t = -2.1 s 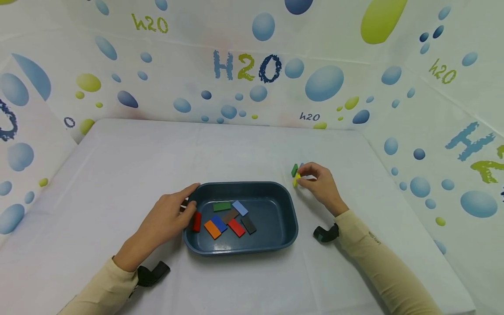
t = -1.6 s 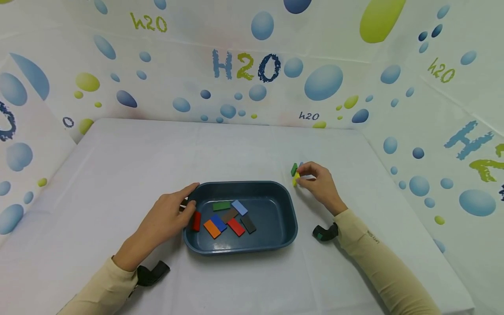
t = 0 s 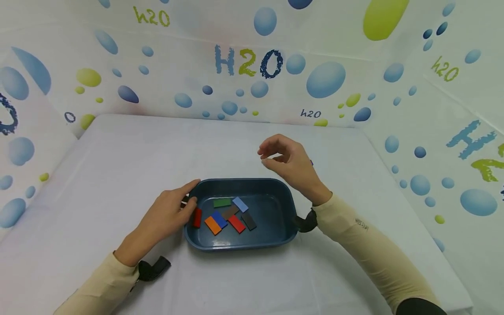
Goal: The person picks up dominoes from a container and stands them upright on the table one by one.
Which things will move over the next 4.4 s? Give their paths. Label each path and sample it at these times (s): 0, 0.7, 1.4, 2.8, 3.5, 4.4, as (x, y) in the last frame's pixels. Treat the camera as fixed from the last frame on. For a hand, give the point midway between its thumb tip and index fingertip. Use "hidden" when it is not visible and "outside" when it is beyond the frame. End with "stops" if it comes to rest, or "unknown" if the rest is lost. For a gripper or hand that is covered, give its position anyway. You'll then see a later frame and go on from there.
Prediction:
light blue domino: (240, 205) (240, 205) (240, 205) (237, 209) (236, 193) (264, 167)
right hand: (255, 155) (225, 187) (231, 201) (229, 211) (230, 197) (257, 168)

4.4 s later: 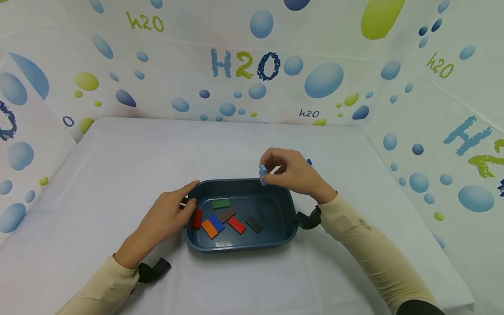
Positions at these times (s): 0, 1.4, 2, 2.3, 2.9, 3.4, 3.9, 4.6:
light blue domino: (263, 174) (300, 165) (306, 166) (306, 168) (305, 171) (303, 173) stops
right hand: (256, 174) (293, 164) (299, 165) (300, 166) (300, 171) (299, 173) (299, 176) (299, 177)

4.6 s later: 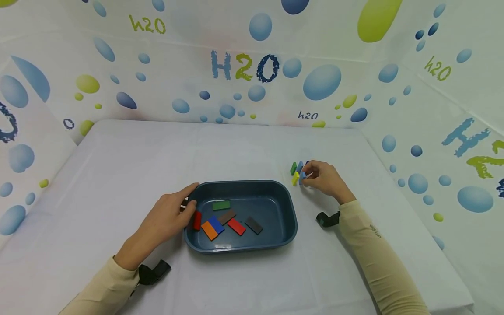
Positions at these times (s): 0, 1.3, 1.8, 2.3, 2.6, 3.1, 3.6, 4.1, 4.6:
red domino: (236, 227) (236, 227) (236, 227) (236, 227) (239, 230) (235, 222) (233, 216) (232, 204) (238, 192)
right hand: (297, 178) (250, 177) (226, 199) (226, 216) (225, 220) (227, 222) (226, 218) (225, 208) (230, 194)

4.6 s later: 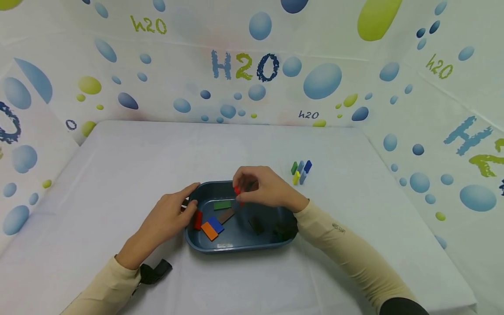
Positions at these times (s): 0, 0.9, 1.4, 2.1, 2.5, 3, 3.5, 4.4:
red domino: (238, 191) (261, 178) (281, 170) (304, 166) (312, 166) (313, 168) (312, 171) (310, 175)
right hand: (230, 192) (253, 175) (273, 167) (297, 162) (305, 162) (306, 164) (306, 168) (304, 173)

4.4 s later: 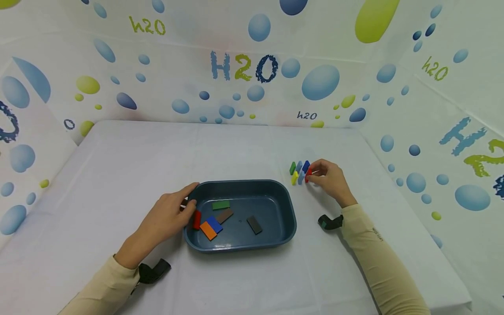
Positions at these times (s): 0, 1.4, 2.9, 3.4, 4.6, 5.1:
black domino: (254, 225) (254, 225) (254, 225) (253, 223) (254, 185) (277, 172)
right hand: (303, 173) (305, 168) (236, 210) (240, 218) (243, 187) (267, 167)

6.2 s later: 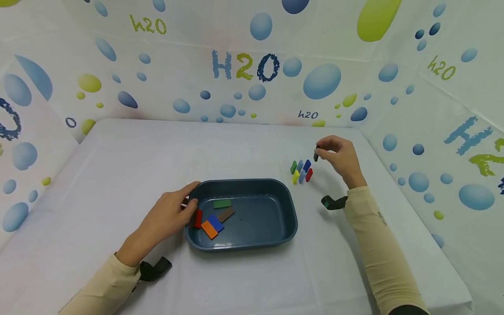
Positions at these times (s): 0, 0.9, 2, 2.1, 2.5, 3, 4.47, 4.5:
right hand: (310, 147) (308, 157) (308, 160) (308, 160) (308, 159) (314, 147) (220, 208) (221, 209)

